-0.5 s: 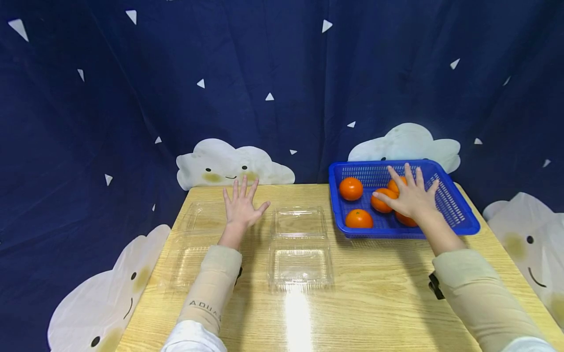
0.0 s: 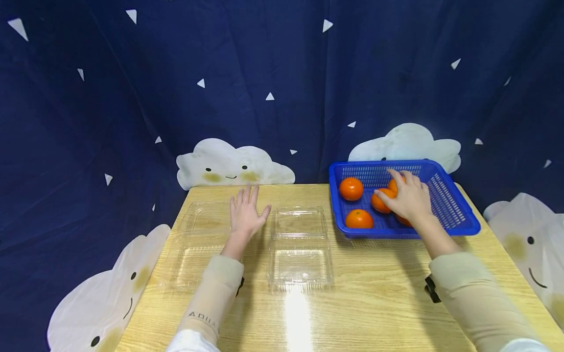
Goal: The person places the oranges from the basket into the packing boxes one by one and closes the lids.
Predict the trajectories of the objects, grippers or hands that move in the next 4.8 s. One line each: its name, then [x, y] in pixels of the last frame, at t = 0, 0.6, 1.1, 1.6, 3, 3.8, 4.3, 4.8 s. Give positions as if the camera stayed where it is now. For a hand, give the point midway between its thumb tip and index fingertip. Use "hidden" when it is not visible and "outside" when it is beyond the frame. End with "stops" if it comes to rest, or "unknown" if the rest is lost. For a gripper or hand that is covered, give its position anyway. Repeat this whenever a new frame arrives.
left hand: [266, 196] [269, 221] [273, 240] [273, 251] [272, 260] stops
right hand: [384, 181] [371, 191] [362, 200] [356, 208] [352, 216] [353, 216] [354, 213] [355, 206]

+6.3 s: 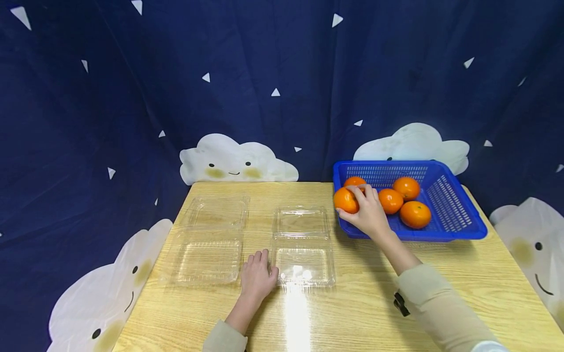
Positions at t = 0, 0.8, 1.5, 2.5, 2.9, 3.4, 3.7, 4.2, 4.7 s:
orange: [346, 200] [323, 213] [307, 227] [292, 245] [289, 250] [287, 253] stops
right hand: [344, 200] [322, 213] [305, 227] [288, 245] [285, 250] [283, 254] stops

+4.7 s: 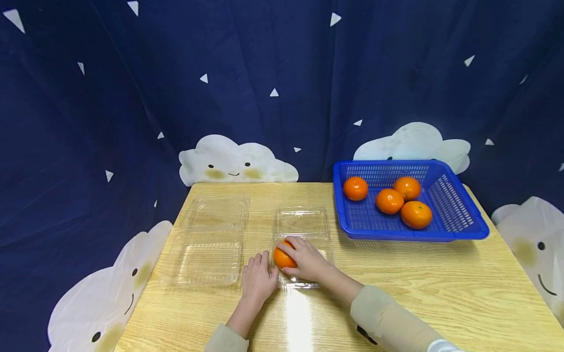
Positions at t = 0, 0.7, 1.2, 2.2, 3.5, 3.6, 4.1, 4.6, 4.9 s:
right hand: [282, 257] [283, 256] [293, 246] [340, 215] [397, 202] [400, 202] [409, 203] stops

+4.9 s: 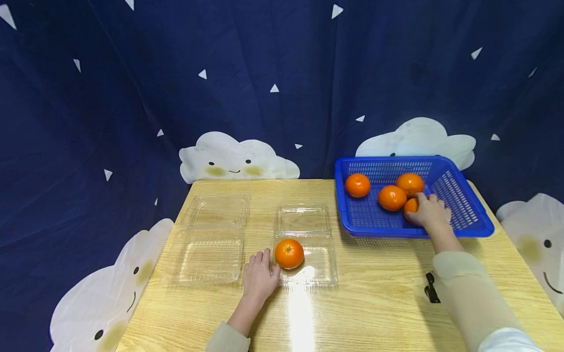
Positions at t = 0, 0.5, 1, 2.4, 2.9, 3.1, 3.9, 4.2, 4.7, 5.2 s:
orange: [413, 207] [412, 208] [412, 207] [411, 205] [410, 199] [410, 198] [399, 188] [388, 187] [371, 191] [353, 201]
right hand: [414, 203] [414, 205] [413, 206] [413, 200] [412, 195] [412, 193] [400, 186] [390, 186] [372, 191] [354, 201]

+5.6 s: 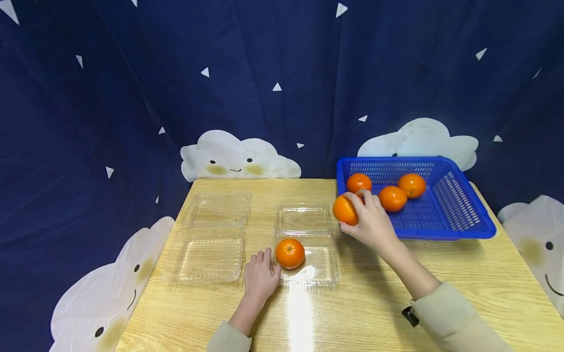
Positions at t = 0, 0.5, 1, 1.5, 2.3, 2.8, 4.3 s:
orange: [346, 209] [336, 221] [326, 236] [318, 250] [316, 261] stops
right hand: [345, 210] [334, 221] [323, 238] [315, 252] [313, 262] stops

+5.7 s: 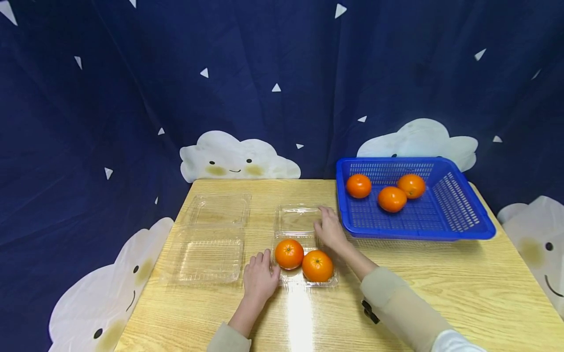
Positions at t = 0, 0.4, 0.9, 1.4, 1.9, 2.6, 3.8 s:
right hand: [320, 214] [324, 214] [326, 217] [328, 216] [327, 211] [326, 206] [330, 199]

